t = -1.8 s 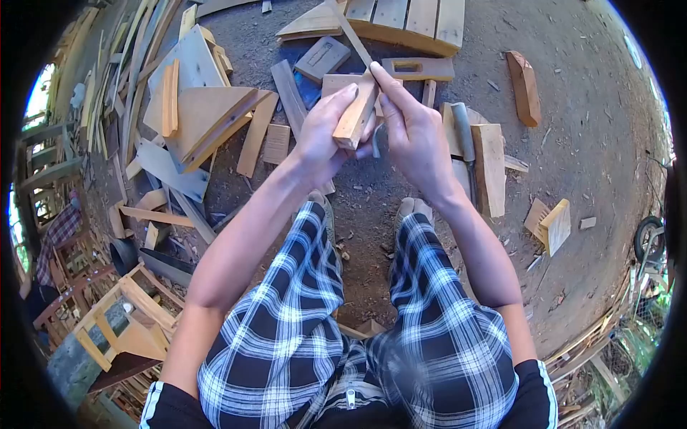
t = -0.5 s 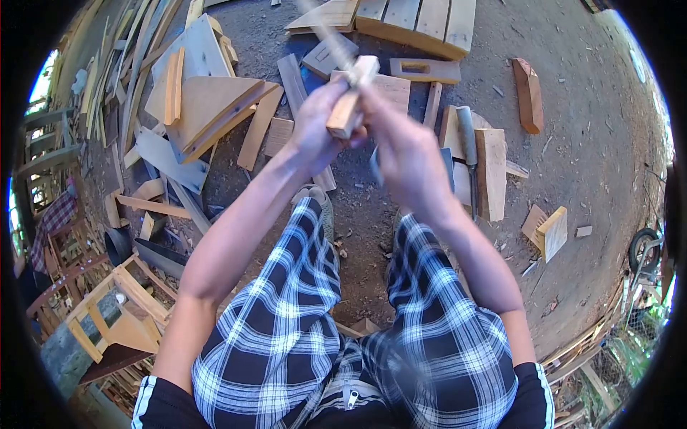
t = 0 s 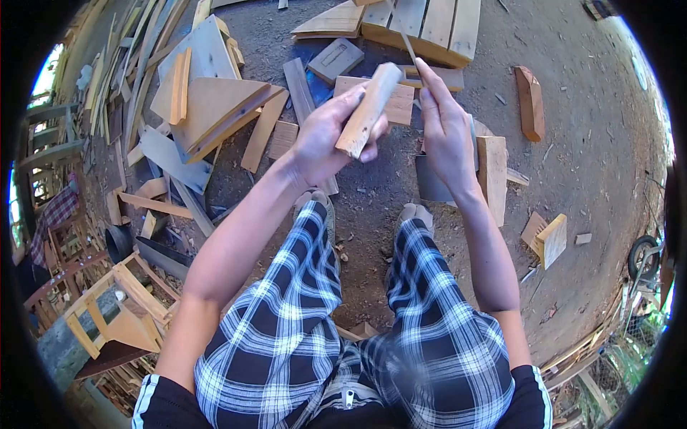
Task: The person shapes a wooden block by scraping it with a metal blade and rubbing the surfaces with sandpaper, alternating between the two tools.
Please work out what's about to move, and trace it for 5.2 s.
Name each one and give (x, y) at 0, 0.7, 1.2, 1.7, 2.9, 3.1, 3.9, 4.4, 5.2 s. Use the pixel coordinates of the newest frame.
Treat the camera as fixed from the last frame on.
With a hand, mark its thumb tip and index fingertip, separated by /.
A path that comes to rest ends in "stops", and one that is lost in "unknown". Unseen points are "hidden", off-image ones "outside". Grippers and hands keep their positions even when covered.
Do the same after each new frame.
small wooden block: (368, 109) (347, 99) (356, 105) (353, 106) (345, 100) (341, 93) (346, 103) (356, 113) (321, 130)
metal blade with wrapped handle: (409, 47) (313, 71) (357, 44) (353, 47) (337, 54) (327, 55) (440, 89) (430, 77) (430, 77)
dark sandpaper sheet: (432, 182) (432, 182) (432, 182) (432, 182) (432, 182) (432, 182) (432, 182) (440, 77) (331, 126)
left hand: (361, 88)/(392, 86) (331, 78)/(359, 83) (345, 77)/(371, 89) (343, 78)/(373, 84) (333, 79)/(358, 81) (330, 73)/(357, 78) (335, 79)/(365, 85) (342, 85)/(377, 92) (311, 86)/(345, 89)
right hand: (426, 88)/(423, 60) (364, 149)/(351, 104) (381, 116)/(378, 68) (377, 114)/(374, 65) (375, 127)/(364, 83) (369, 134)/(360, 90) (429, 176)/(441, 142) (434, 96)/(437, 65) (365, 119)/(340, 86)

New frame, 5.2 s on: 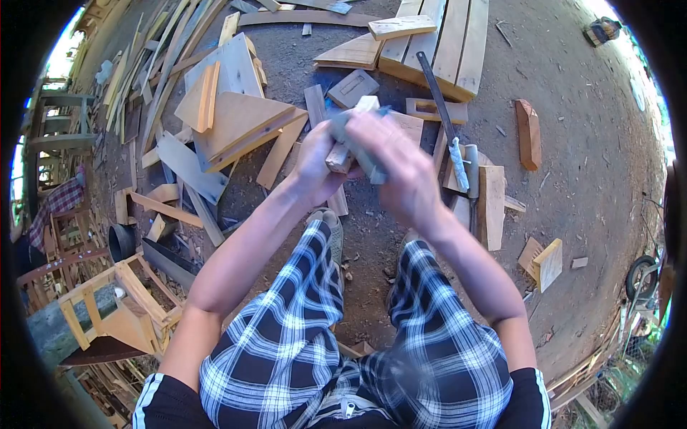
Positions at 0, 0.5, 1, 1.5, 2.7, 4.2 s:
small wooden block: (342, 152) (350, 136) (338, 159) (360, 104) (348, 141) (357, 143)
dark sandpaper sheet: (362, 147) (428, 95) (354, 144) (339, 154) (362, 124) (362, 100)
left hand: (337, 113)/(366, 117) (342, 113)/(373, 116) (335, 113)/(369, 114) (332, 98)/(359, 98) (342, 105)/(375, 101) (347, 101)/(368, 93)
right hand: (383, 145)/(365, 114) (429, 110)/(425, 90) (374, 155)/(350, 126) (370, 164)/(337, 143) (380, 140)/(360, 104) (378, 131)/(365, 89)

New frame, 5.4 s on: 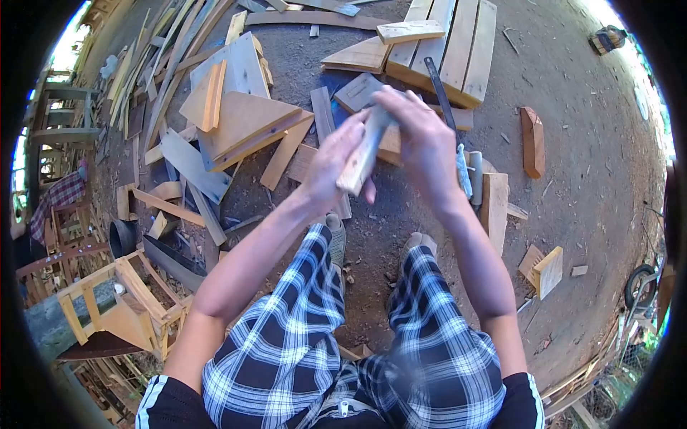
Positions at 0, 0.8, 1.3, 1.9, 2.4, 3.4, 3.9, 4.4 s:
small wooden block: (363, 152) (352, 144) (349, 137) (355, 110) (359, 145) (353, 143) (334, 112) (348, 127)
dark sandpaper sheet: (381, 110) (382, 111) (421, 101) (346, 155) (413, 97) (396, 100) (395, 61) (366, 91)
left hand: (355, 124)/(378, 112) (341, 116)/(365, 104) (335, 112)/(368, 110) (332, 111)/(361, 113) (355, 122)/(382, 118) (343, 120)/(374, 111) (324, 90)/(360, 95) (335, 106)/(358, 117)
right hand: (398, 120)/(381, 92) (388, 132)/(369, 104) (419, 129)/(413, 93) (364, 169)/(338, 140) (414, 113)/(407, 87) (403, 118)/(396, 92) (401, 76)/(383, 48) (381, 115)/(363, 82)

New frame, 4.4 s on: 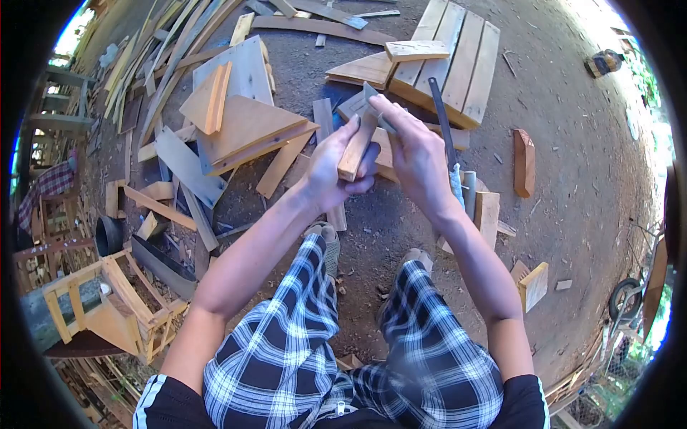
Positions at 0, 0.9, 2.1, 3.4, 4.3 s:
small wooden block: (357, 144) (362, 152) (373, 119) (357, 147) (363, 157)
dark sandpaper sheet: (378, 109) (421, 108) (363, 154) (402, 108) (421, 109)
left hand: (346, 122)/(368, 134) (356, 126)/(390, 131) (349, 121)/(371, 122) (353, 121)/(375, 132) (363, 125)/(384, 135)
right hand: (389, 134)/(376, 101) (428, 130)/(418, 95) (368, 178)/(350, 154) (399, 132)/(392, 105) (419, 131)/(414, 106)

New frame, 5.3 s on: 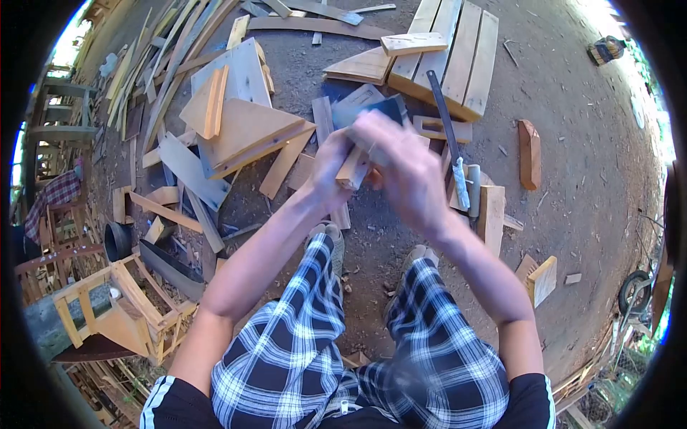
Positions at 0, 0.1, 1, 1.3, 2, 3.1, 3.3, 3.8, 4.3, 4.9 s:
small wooden block: (353, 167) (365, 118) (348, 146) (348, 149) (359, 157) (345, 171) (371, 114) (360, 149) (352, 157) (366, 112)
dark sandpaper sheet: (376, 114) (342, 159) (413, 107) (396, 113) (416, 97) (356, 144) (343, 152) (391, 100) (373, 108) (336, 165)
left hand: (350, 123)/(376, 130) (347, 122)/(373, 125) (340, 121)/(371, 123) (337, 121)/(363, 132) (352, 128)/(384, 129) (344, 123)/(365, 129) (340, 127)/(367, 122) (354, 121)/(396, 116) (349, 118)/(378, 123) (340, 120)/(367, 124)
right hand: (376, 152)/(359, 125) (367, 169)/(343, 147) (420, 124)/(421, 115) (396, 142)/(383, 112) (413, 118)/(410, 97) (369, 162)/(351, 134) (362, 176)/(335, 149) (391, 134)/(376, 101) (383, 144)/(365, 120) (362, 180)/(331, 158)

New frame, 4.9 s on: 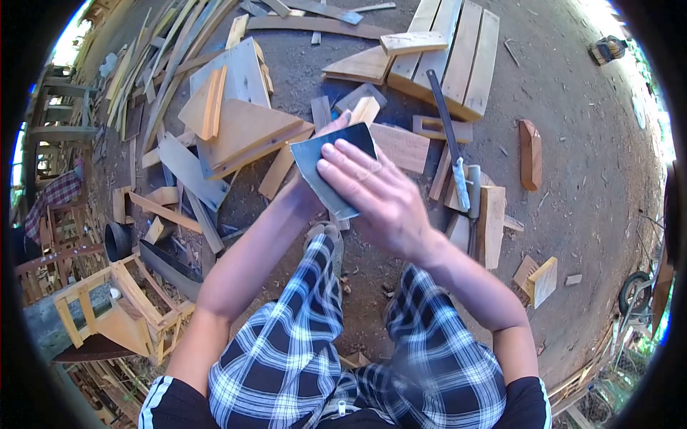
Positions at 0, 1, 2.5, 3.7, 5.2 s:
small wooden block: (364, 113) (361, 141) (368, 146) (363, 145) (358, 149)
dark sandpaper sheet: (333, 167) (399, 109) (418, 112) (407, 112) (400, 106)
left hand: (337, 121)/(365, 125) (353, 114)/(379, 112) (358, 115)/(388, 119) (352, 116)/(381, 117) (351, 108)/(384, 103)
right hand: (359, 182)/(327, 160) (404, 133)/(402, 104) (406, 117)/(401, 82) (400, 138)/(387, 103) (394, 140)/(371, 109)

